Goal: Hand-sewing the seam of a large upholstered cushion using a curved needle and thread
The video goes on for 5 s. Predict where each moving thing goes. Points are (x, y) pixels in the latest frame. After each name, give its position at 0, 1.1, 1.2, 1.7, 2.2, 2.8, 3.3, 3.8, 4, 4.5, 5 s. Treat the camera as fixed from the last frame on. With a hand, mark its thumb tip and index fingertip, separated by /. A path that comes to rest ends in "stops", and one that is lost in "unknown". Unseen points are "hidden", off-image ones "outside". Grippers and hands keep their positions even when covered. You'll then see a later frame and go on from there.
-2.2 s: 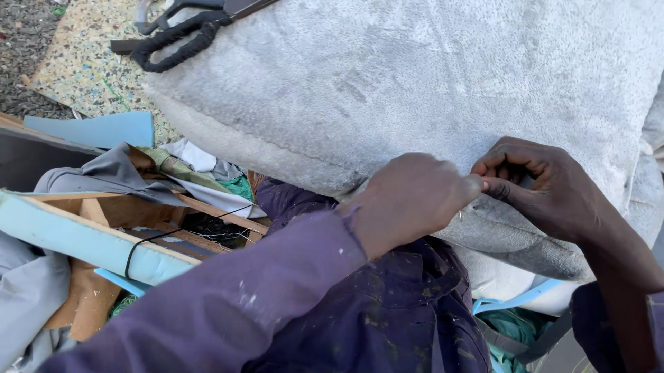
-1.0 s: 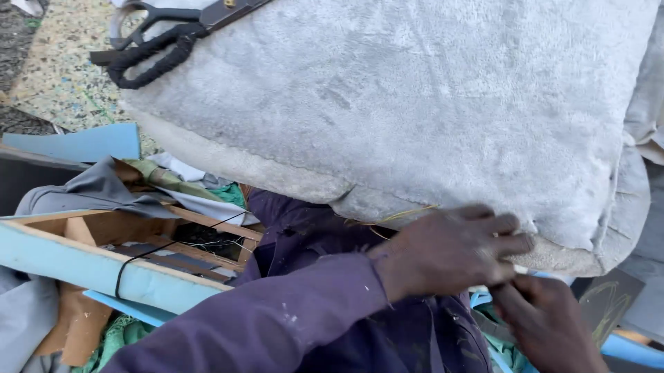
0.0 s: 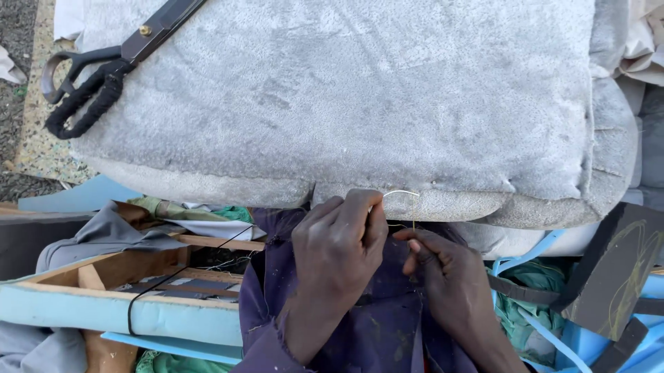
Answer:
curved metal needle: (399, 192) (401, 198) (396, 196) (438, 188) (444, 196) hidden hidden hidden hidden hidden (408, 185)
tan sewing thread: (414, 223) (415, 211) (418, 224) hidden hidden (446, 261) (319, 291) (351, 229) (387, 240) (453, 215) (434, 215)
left hand: (376, 202)/(379, 209) (397, 207)/(401, 204) (390, 210)/(393, 205) (414, 195)/(417, 196) (399, 202)/(407, 189) (440, 234)/(481, 214) (182, 286)/(196, 285) (293, 236)/(309, 228) (302, 241)/(317, 228) (396, 205)/(396, 204) (387, 206)/(397, 210)
right hand: (414, 243)/(395, 238) (411, 249)/(395, 237) (408, 249)/(400, 237) (481, 193)/(477, 179) (436, 179)/(458, 215) (501, 238)/(495, 281) (424, 237)/(396, 245) (453, 206)/(424, 225) (534, 210)/(506, 232) (501, 255)/(463, 270) (459, 262)/(424, 283)

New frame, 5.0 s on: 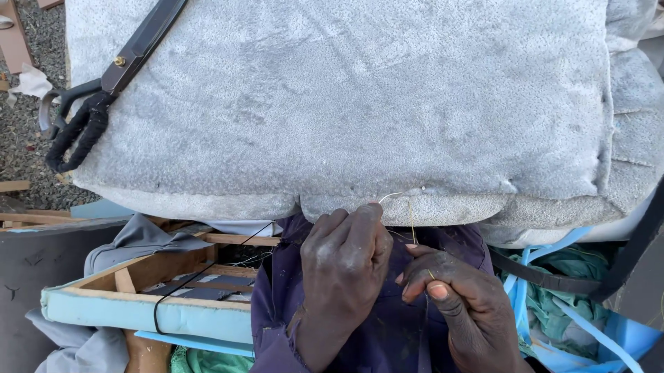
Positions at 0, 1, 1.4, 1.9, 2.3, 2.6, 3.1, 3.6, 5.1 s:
curved metal needle: (388, 196) (397, 200) (394, 196) (407, 194) (394, 204) (394, 194) (398, 192) (402, 191) (407, 196)
tan sewing thread: (413, 230) (403, 235) (408, 232) (404, 239) (413, 232) (413, 227) (414, 219) (416, 211) (416, 211)
left hand: (368, 219)/(377, 223) (381, 210)/(387, 211) (380, 212)/(384, 211) (398, 199)/(404, 199) (393, 226)/(391, 200) (383, 210)/(381, 210) (395, 200)/(395, 186) (383, 221)/(373, 187) (387, 229)/(387, 217)
right hand: (437, 281)/(407, 299) (415, 274)/(393, 291) (418, 277)/(397, 289) (411, 272)/(392, 287) (423, 268)/(406, 279) (429, 267)/(408, 278) (416, 265)/(410, 282) (425, 292)/(430, 258) (434, 190)/(452, 173)

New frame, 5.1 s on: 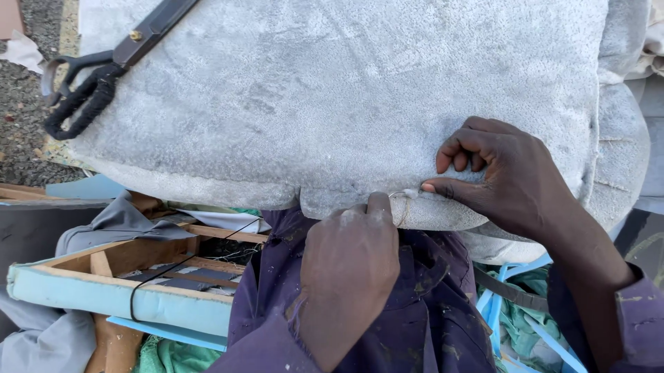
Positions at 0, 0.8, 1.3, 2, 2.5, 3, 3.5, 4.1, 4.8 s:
left hand: (376, 224)/(377, 213) (386, 200)/(382, 211) (404, 203)/(413, 214) (375, 195)/(366, 215) (381, 197)/(382, 204) (387, 210)/(383, 228) (371, 201)/(362, 212) (371, 202)/(363, 209) (373, 203)/(370, 212)
right hand: (423, 190)/(441, 176) (421, 189)/(441, 176) (438, 181)/(446, 172) (424, 198)/(439, 175) (430, 191)/(432, 179) (430, 186)/(430, 175) (422, 198)/(432, 176) (421, 197)/(433, 178) (422, 190)/(429, 184)

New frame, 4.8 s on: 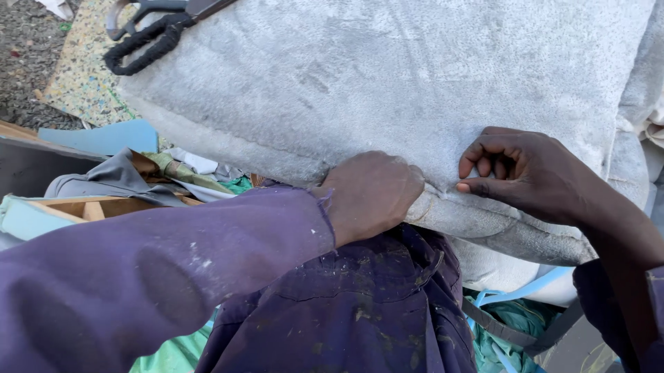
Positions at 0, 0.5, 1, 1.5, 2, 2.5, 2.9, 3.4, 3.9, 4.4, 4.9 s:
curved metal needle: hidden hidden hidden hidden (443, 202) (465, 225) (450, 233) (460, 276) (230, 230) (311, 217) (428, 198)
tan sewing thread: hidden hidden hidden hidden hidden hidden (456, 280) (406, 203) (321, 264) (440, 249) (437, 251)
left hand: (408, 194)/(400, 203) (393, 198)/(394, 188) (400, 206)/(395, 203) (423, 219)/(422, 225) (405, 204)/(411, 203) (447, 200)/(462, 200) (457, 202)/(460, 197) (472, 263)/(492, 263) (242, 246)/(254, 251) (392, 211)/(394, 207) (404, 208)/(411, 207)
right hand: (458, 190)/(465, 186) (421, 194)/(418, 173) (406, 178)/(406, 174) (451, 198)/(430, 188) (443, 205)/(466, 223) (464, 231)/(492, 266) (455, 215)/(468, 247) (474, 287)/(501, 312) (414, 244)/(389, 230) (446, 274)/(425, 273) (441, 278)/(420, 274)

